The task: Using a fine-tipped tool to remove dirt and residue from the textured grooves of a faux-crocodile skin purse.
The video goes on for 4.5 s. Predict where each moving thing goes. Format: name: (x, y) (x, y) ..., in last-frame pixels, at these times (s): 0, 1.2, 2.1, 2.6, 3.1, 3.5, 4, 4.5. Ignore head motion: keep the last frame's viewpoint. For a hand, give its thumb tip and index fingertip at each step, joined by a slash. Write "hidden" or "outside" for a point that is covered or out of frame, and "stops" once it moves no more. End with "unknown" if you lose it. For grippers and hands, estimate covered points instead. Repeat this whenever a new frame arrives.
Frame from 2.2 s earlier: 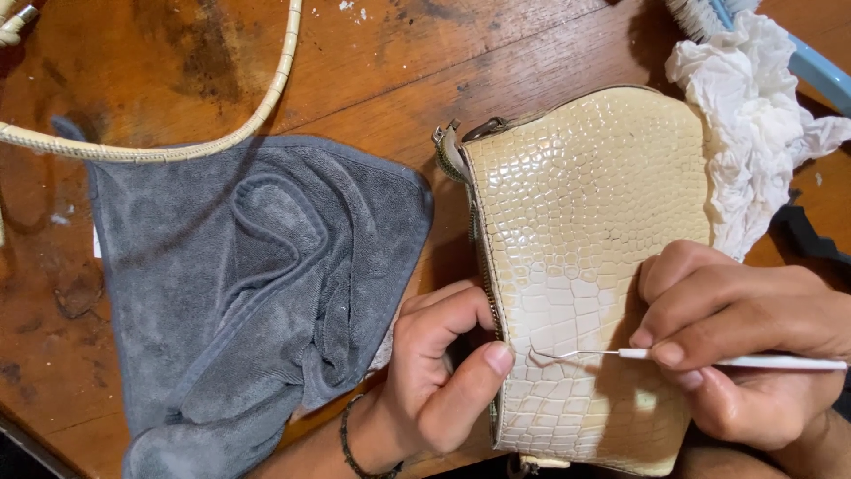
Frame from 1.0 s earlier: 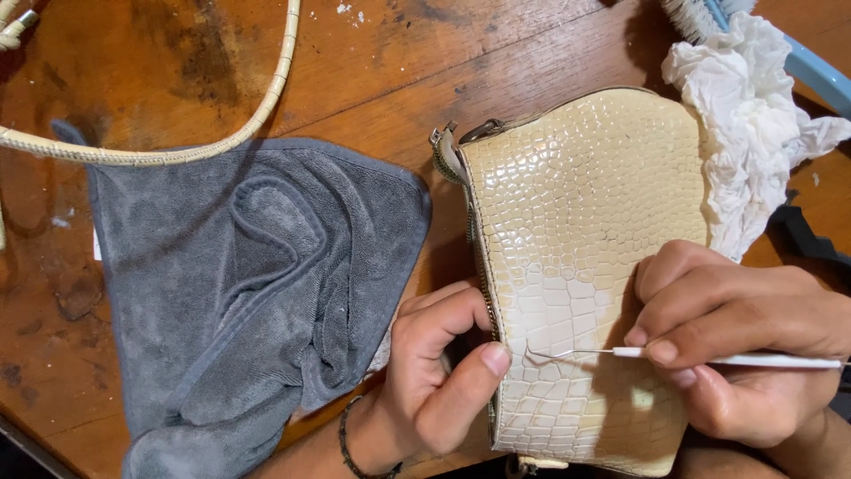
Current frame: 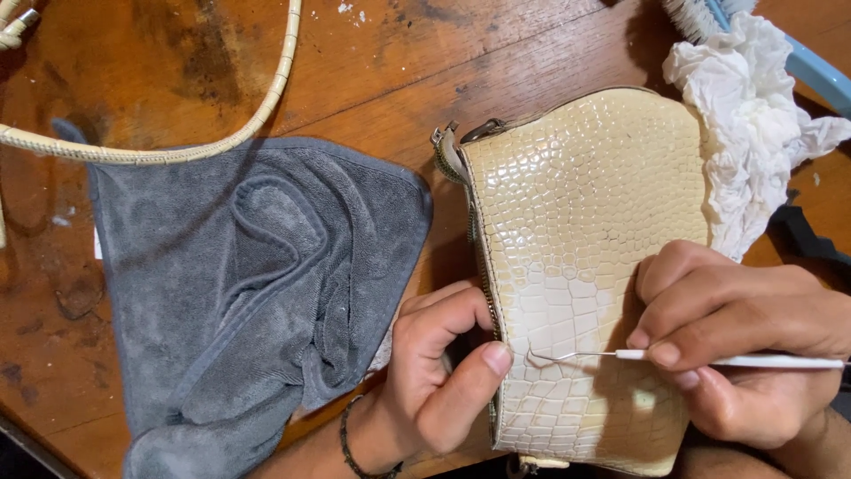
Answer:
white-handled metal pick: (711, 359) (714, 356) (709, 355) (707, 354) (714, 352) (721, 344) (723, 369) (705, 370)
left hand: (501, 347)/(491, 357) (503, 340)/(513, 348) (502, 341)/(513, 348) (503, 338)/(510, 347) (503, 338)/(514, 347) (551, 376)/(533, 329) (529, 341)/(509, 359) (500, 329)/(494, 350)
right hand: (679, 376)/(654, 364) (668, 367)/(659, 361) (669, 368)/(656, 359) (668, 370)/(652, 358) (675, 361)/(663, 355) (679, 358)/(687, 332) (663, 371)/(693, 366) (642, 371)/(669, 369)

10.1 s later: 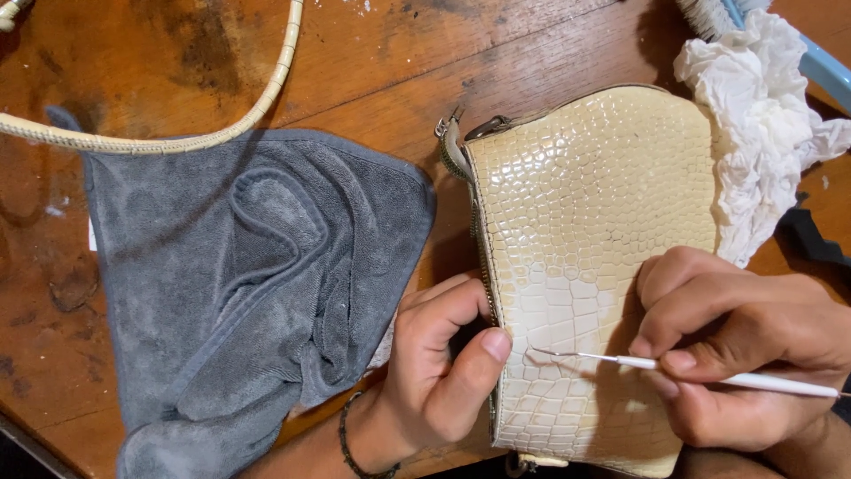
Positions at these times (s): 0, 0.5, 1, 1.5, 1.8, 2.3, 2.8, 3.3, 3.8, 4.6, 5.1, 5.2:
left hand: (502, 331)/(507, 344) (502, 332)/(507, 345) (502, 332)/(504, 347) (503, 331)/(510, 346) (502, 331)/(507, 344) (502, 331)/(504, 346) (500, 332)/(505, 345) (502, 331)/(504, 347) (501, 331)/(509, 342) (527, 367)/(532, 331) (519, 366)/(528, 335) (520, 368)/(526, 338)
right hand: (650, 377)/(679, 376) (645, 375)/(676, 373) (645, 374)/(673, 375) (646, 378)/(677, 377) (646, 378)/(673, 379) (645, 377)/(670, 374) (647, 378)/(673, 375) (646, 375)/(674, 376) (648, 367)/(669, 366) (670, 370)/(702, 369) (648, 364)/(683, 368) (646, 364)/(680, 368)

